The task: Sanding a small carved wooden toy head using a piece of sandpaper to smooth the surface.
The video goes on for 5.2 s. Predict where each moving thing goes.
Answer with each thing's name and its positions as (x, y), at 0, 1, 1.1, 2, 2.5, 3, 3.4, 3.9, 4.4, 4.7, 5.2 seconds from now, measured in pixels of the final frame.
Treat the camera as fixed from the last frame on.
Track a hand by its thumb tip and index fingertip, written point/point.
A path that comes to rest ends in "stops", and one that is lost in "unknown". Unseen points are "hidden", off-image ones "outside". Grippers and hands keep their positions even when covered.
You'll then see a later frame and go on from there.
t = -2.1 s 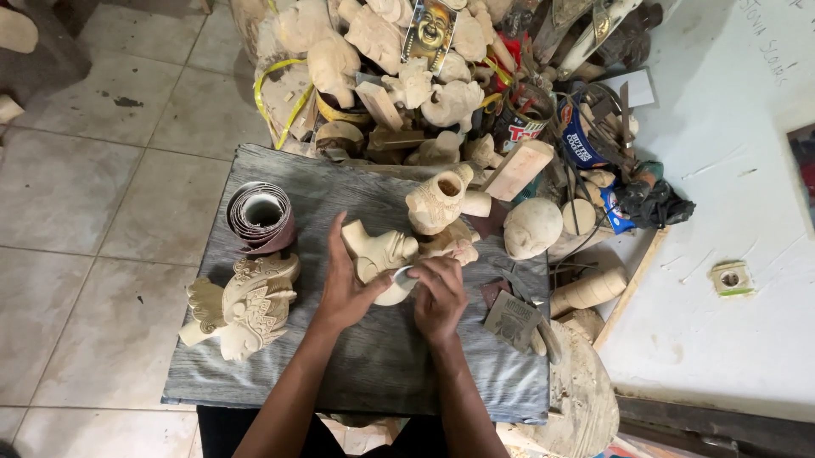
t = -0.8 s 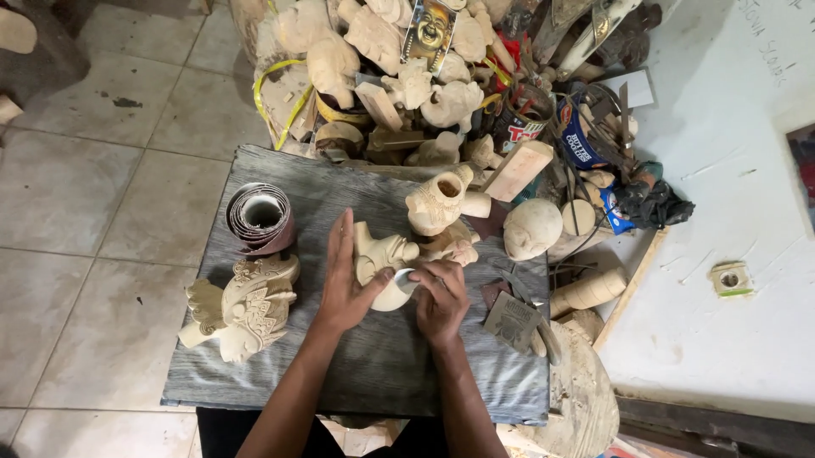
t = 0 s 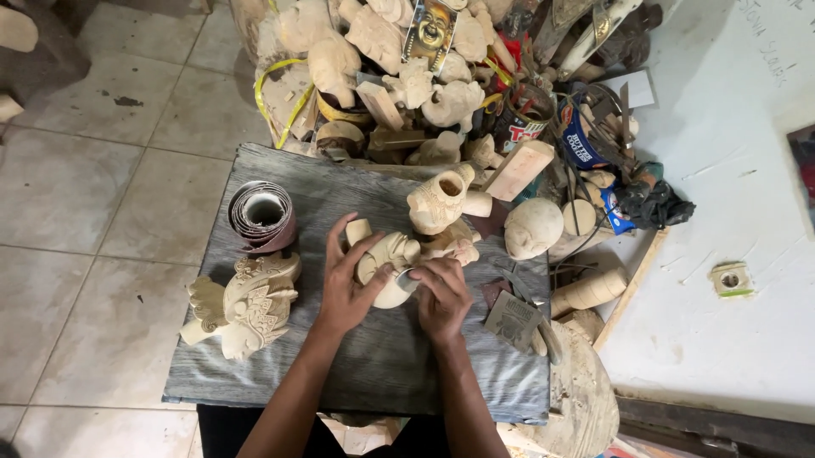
small folded piece of sandpaper: (406, 279) (415, 268) (418, 267) (415, 279) (421, 266) (410, 281) (417, 275) (425, 259) (439, 256) (411, 277) (422, 266)
left hand: (389, 265)/(382, 233) (385, 261)/(381, 230) (385, 262)/(380, 233) (397, 279)/(402, 245) stops
right hand: (426, 269)/(410, 271) (434, 264)/(416, 266) (437, 265)/(419, 265) (433, 264)/(420, 266) (443, 259)/(426, 262) (434, 263)/(417, 268) (435, 261)/(422, 264) (450, 253)/(431, 256) (470, 250)/(445, 247) (434, 262)/(415, 267) (445, 257)/(428, 261)

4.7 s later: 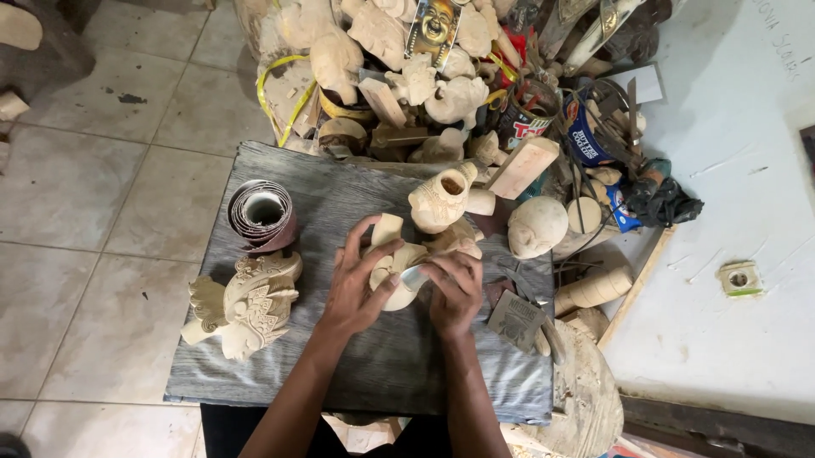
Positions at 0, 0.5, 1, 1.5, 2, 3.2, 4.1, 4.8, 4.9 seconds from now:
small folded piece of sandpaper: (413, 276) (424, 265) (406, 281) (425, 270) (430, 259) (428, 255) (426, 263) (431, 255) (425, 265)
right hand: (436, 261)/(417, 266) (447, 256)/(430, 259) (428, 263)/(411, 271) (444, 258)/(427, 261) (451, 257)/(432, 259) (429, 269)/(425, 257) (425, 279)/(423, 275) (429, 273)/(429, 260) (424, 283)/(424, 270)

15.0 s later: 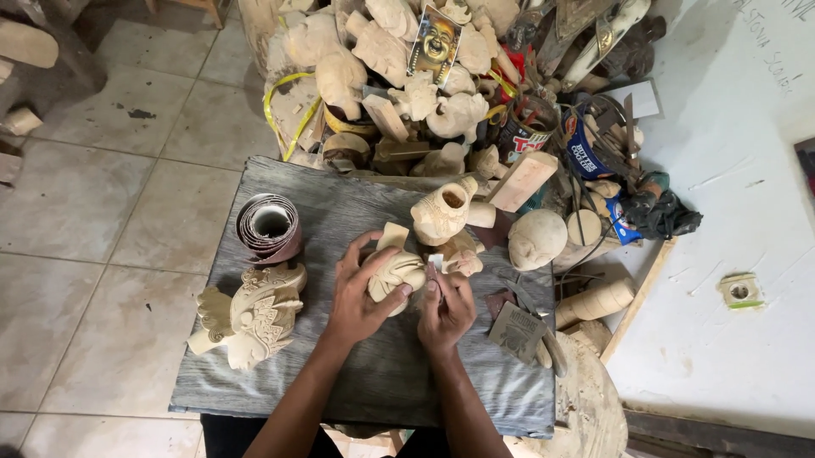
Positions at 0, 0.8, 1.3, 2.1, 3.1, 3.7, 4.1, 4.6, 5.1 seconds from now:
small folded piece of sandpaper: (434, 265) (433, 264) (435, 257) (428, 257) (429, 270) (428, 279) (426, 290) (417, 295) (411, 301)
right hand: (434, 282)/(432, 268) (434, 281)/(433, 267) (439, 270)/(435, 258) (437, 270)/(428, 259) (442, 279)/(429, 274) (455, 272)/(431, 272) (446, 273)/(430, 278) (433, 276)/(419, 282) (426, 285)/(415, 290)

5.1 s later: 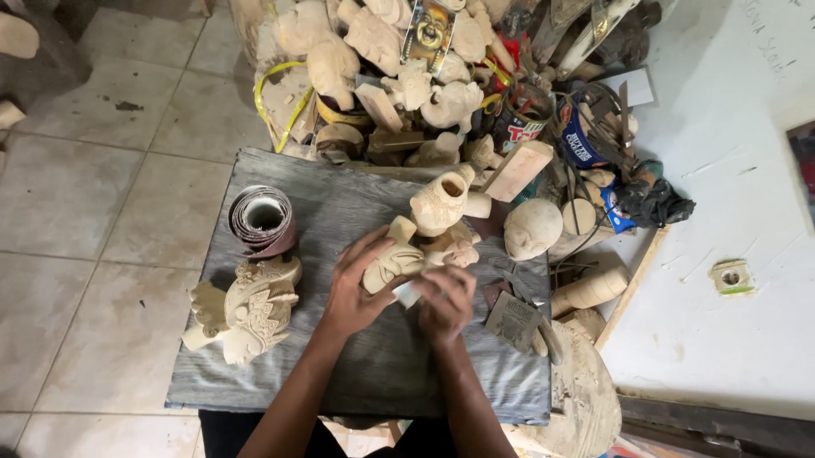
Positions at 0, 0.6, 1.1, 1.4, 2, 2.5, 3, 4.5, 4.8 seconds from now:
small folded piece of sandpaper: (407, 294) (408, 300) (416, 289) (417, 291) (422, 287) (419, 289) (409, 301) (422, 261) (416, 264)

